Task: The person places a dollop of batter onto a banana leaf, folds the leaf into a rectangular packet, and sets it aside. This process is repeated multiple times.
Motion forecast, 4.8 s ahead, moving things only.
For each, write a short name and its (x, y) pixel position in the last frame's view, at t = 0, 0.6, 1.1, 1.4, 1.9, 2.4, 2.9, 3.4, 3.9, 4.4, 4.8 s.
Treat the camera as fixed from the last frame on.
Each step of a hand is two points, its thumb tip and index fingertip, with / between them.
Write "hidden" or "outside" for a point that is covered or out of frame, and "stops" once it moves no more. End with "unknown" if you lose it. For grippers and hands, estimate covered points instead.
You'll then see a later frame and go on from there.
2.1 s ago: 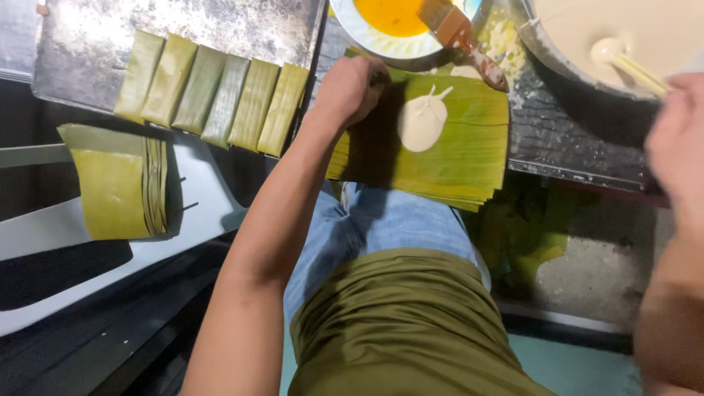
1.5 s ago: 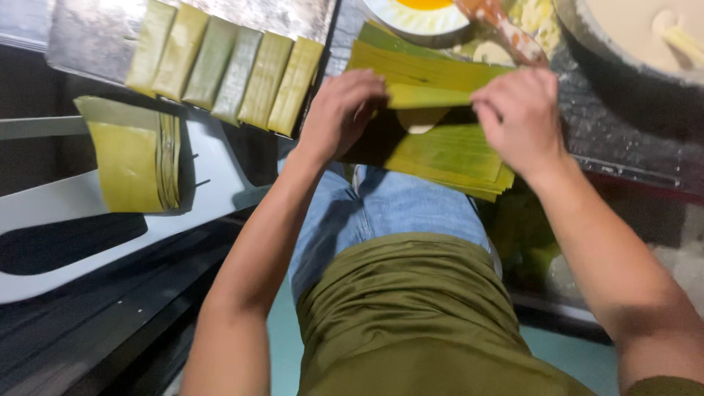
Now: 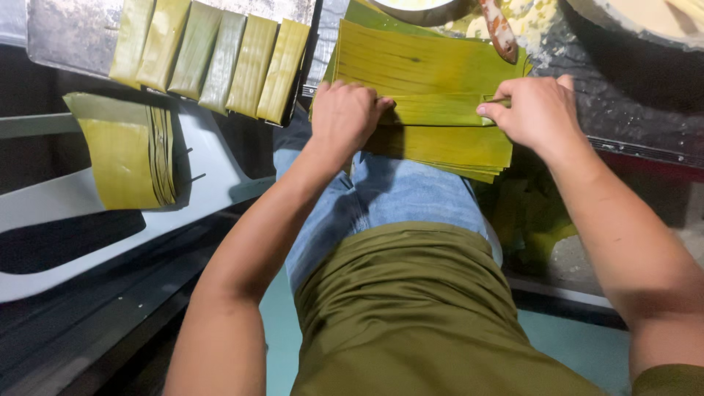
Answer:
wooden-handled basting brush: (496, 24) (496, 24) (496, 24) (496, 24) (496, 24) (496, 24) (496, 24) (496, 24) (496, 24) outside (394, 94)
banana leaf wrapper: (429, 110) (411, 113) (397, 110) (397, 107) (394, 103) (405, 104) (393, 110) (132, 29) (83, 47) stops
left hand: (385, 103)/(367, 105) (439, 147)/(462, 122) (431, 130)/(435, 101) (379, 123)/(358, 99) (360, 88)/(342, 88) (382, 111)/(384, 94) (375, 123)/(385, 113) (105, 60)/(96, 47) (140, 77)/(128, 69) (322, 104)/(291, 62) (314, 88)/(302, 89)
right hand: (480, 113)/(498, 110) (467, 99)/(471, 98) (451, 122)/(450, 90) (431, 150)/(430, 103) (428, 146)/(429, 99) (427, 145)/(427, 100) (425, 143)/(422, 104) outside outside (459, 33)/outside (445, 108)/(441, 96)

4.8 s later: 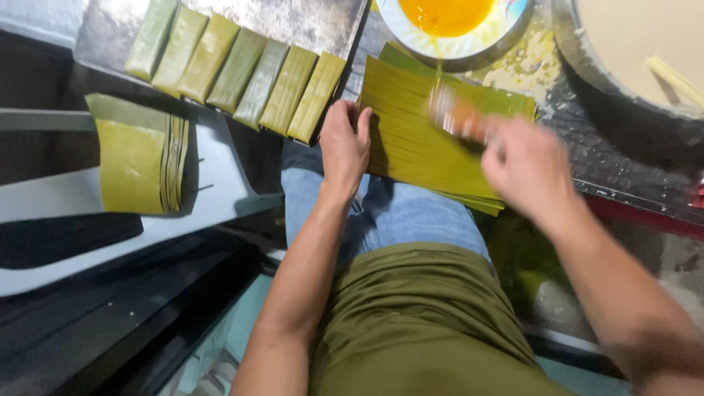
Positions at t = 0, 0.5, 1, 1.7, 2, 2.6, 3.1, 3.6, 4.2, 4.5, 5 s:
wooden-handled basting brush: (473, 123) (512, 125) (552, 37) stops
pale yellow plastic ladle: (676, 81) (676, 81) (667, 80) (631, 82) (507, 154) (675, 88) stops
banana leaf wrapper: (442, 132) (442, 132) (481, 156) (468, 146) (477, 138) (465, 151) (455, 151) (452, 151) (437, 146) (436, 145) (431, 141)
left hand: (370, 107)/(357, 107) (368, 110)/(358, 107) (431, 136)/(439, 128) (405, 116)/(394, 105) (410, 111)/(395, 108) (422, 103)/(425, 95) (398, 161)/(408, 154) (417, 166)/(411, 155) (476, 179)/(493, 153) (465, 181)/(484, 158) (454, 156)/(460, 137)
right hand: (497, 139)/(494, 128) (527, 149)/(521, 133) (656, 100)/(678, 78) (659, 110)/(666, 97) (538, 172)/(538, 163) (567, 166)/(562, 146) (502, 175)/(502, 171) (498, 166)/(498, 164) (498, 149)/(514, 138) (495, 138)/(492, 139) (474, 170)/(477, 139)

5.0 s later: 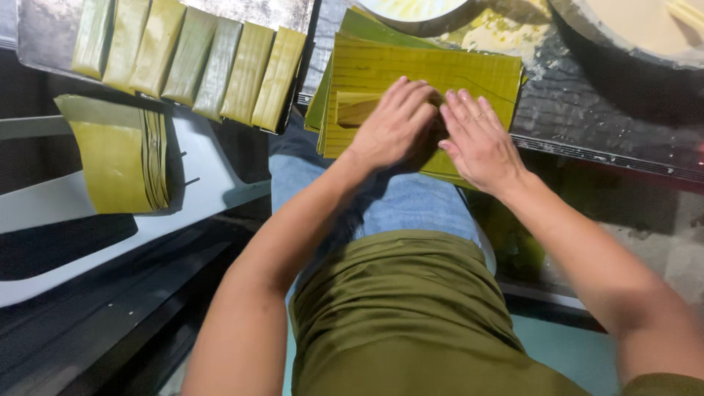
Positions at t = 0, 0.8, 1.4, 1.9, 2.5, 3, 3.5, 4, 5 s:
wooden-handled basting brush: outside outside outside outside outside outside outside (389, 108) (475, 12)
banana leaf wrapper: (401, 111) (422, 113) (407, 121) (112, 8) (76, 14) (78, 29) stops
banana leaf wrapper: (418, 68) (418, 68) (418, 68) (418, 68) (418, 68) (418, 68) (418, 68) (418, 68) (473, 142)
left hand: (426, 126)/(431, 105) (397, 98)/(399, 76) (403, 119)/(393, 112) (103, 44)/(103, 23) (136, 25)/outside (215, 53)/(185, 21) (338, 110)/(317, 79) (341, 107)/(327, 77) (421, 160)/(440, 144)
right hand: (447, 140)/(447, 106) (445, 143)/(441, 111) (435, 134)/(423, 108) outside outside (445, 13)/outside (462, 13)/outside (433, 132)/(420, 113) (696, 49)/outside

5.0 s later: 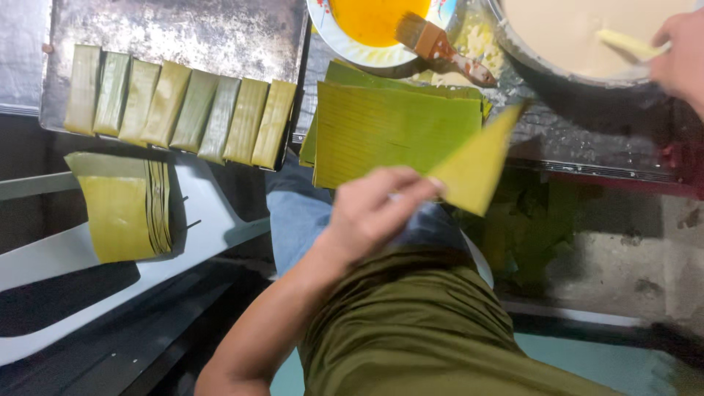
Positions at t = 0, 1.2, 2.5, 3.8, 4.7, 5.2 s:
pale yellow plastic ladle: (638, 48) (596, 43) (640, 70) stops
banana leaf wrapper: (468, 171) (510, 193) (431, 149) (425, 127) (401, 132) (406, 131)
left hand: (423, 193)/(440, 179) (424, 172)/(444, 152) (383, 102)/(388, 95) (381, 114)/(375, 111) (430, 148)/(436, 127) (374, 126)/(348, 117)
right hand: (655, 66)/(659, 44) (628, 54)/(624, 52) (513, 125)/(508, 101) (469, 124)/(484, 121) (463, 117)/(451, 114) (420, 174)/(428, 125)

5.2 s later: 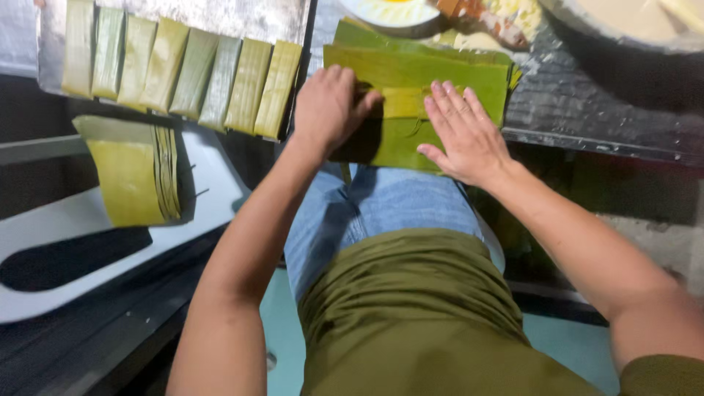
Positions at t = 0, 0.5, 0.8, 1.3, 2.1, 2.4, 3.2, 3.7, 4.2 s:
wooden-handled basting brush: (479, 17) (479, 17) (479, 17) (479, 17) (479, 17) (479, 17) (427, 11) (383, 122) (436, 13)
banana leaf wrapper: (407, 103) (417, 104) (417, 104) (321, 75) (52, 56) stops
left hand: (375, 98)/(349, 88) (392, 105)/(399, 91) (391, 123)/(402, 98) (313, 92)/(312, 87) (213, 92)/(193, 69) (349, 137)/(309, 84) (330, 108)/(322, 91) (328, 105)/(319, 89) (331, 106)/(320, 79)
right hand: (422, 150)/(432, 97) (422, 147)/(432, 96) (426, 145)/(436, 98) (370, 70)/(362, 42) (263, 36)/(260, 22) (452, 74)/(464, 31) (449, 29)/(444, 14) (426, 144)/(411, 126) (505, 57)/(492, 46)

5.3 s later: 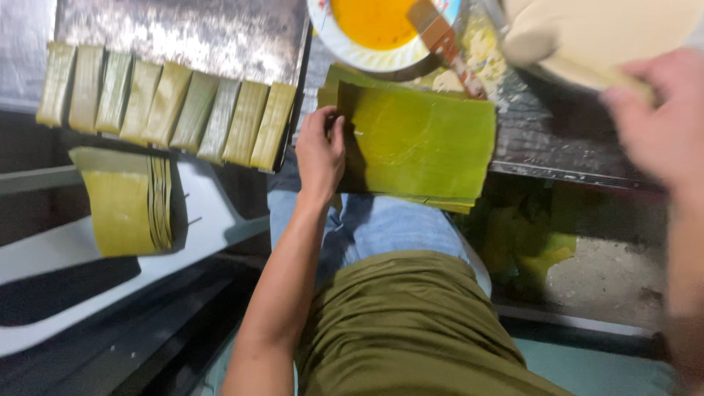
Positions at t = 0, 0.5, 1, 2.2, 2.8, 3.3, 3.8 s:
pale yellow plastic ladle: (588, 68) (458, 145) (632, 68) (632, 68) (632, 68) hidden hidden
banana leaf wrapper: (418, 141) (426, 132) (418, 145) (412, 125) (398, 125) (395, 122) (408, 122)
left hand: (340, 118)/(333, 109) (354, 110)/(336, 108) (372, 102)/(376, 96) (410, 131)/(420, 111) (428, 149)/(436, 118) (378, 126)/(355, 109) (387, 129)/(385, 107)
right hand: (602, 97)/(616, 84) (501, 162)/(503, 157) (485, 127)/(478, 104) (456, 127)/(469, 107) (443, 109)/(435, 118) (416, 167)/(424, 118) (416, 168)/(424, 118)

